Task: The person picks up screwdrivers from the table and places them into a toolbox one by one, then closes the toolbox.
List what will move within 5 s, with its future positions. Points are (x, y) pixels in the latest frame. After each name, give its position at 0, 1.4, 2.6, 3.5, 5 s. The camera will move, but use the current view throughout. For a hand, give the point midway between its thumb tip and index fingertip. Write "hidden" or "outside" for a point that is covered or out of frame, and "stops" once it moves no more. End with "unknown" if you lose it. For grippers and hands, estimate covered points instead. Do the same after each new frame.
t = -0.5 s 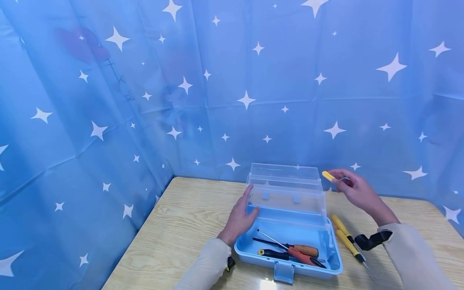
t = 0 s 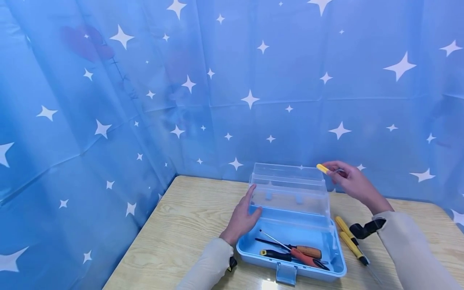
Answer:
yellow screwdriver with black collar: (332, 173) (303, 172) (293, 183) (292, 188) (292, 191)
right hand: (331, 168) (301, 170) (289, 181) (289, 186) (288, 187)

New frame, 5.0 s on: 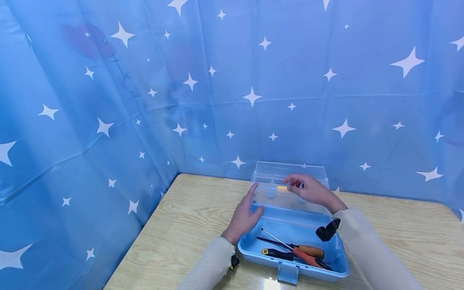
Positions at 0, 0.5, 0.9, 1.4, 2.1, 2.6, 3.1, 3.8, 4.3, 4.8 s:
right hand: (291, 186) (292, 186) (293, 185) (300, 181) (325, 182) (346, 189) (354, 200) (355, 211) (354, 218) (352, 222)

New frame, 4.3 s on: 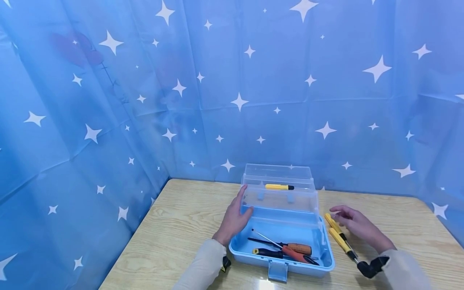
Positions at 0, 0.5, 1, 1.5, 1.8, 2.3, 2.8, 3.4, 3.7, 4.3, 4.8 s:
yellow screwdriver with black collar: (339, 230) (339, 230) (340, 230) (339, 229) (339, 229) (340, 229) (341, 228) (341, 227) (342, 227) (342, 225) (343, 220)

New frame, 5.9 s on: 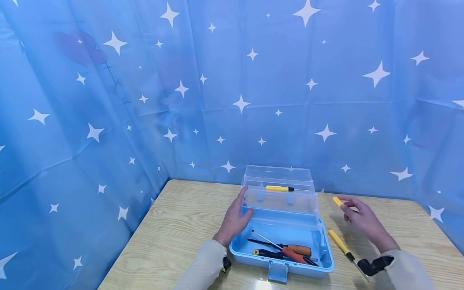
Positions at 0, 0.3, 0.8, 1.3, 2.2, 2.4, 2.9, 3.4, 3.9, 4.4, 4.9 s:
yellow screwdriver with black collar: (347, 209) (347, 205) (346, 199) (341, 192) (334, 187) (331, 186) (327, 183) (320, 181) (314, 179) (308, 179) (304, 179)
right hand: (346, 202) (346, 198) (345, 192) (340, 185) (333, 181) (331, 180) (326, 177) (320, 175) (313, 174) (306, 174) (301, 175)

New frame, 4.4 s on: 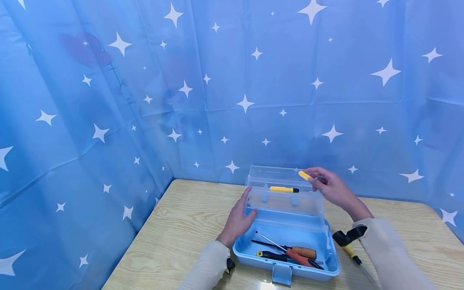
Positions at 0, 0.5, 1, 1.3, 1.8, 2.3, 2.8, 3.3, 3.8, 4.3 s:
yellow screwdriver with black collar: (313, 180) (309, 180) (302, 184) (298, 184) (293, 185) (290, 187) stops
right hand: (312, 175) (306, 176) (298, 180) (294, 182) (290, 183) (286, 185) stops

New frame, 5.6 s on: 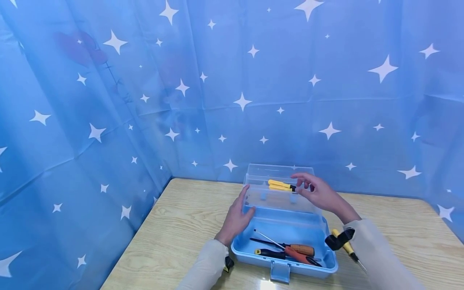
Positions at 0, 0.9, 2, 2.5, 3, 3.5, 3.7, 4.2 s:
right hand: (299, 184) (322, 195) (341, 214) (346, 222) (349, 228) (348, 233) (347, 234) (343, 238)

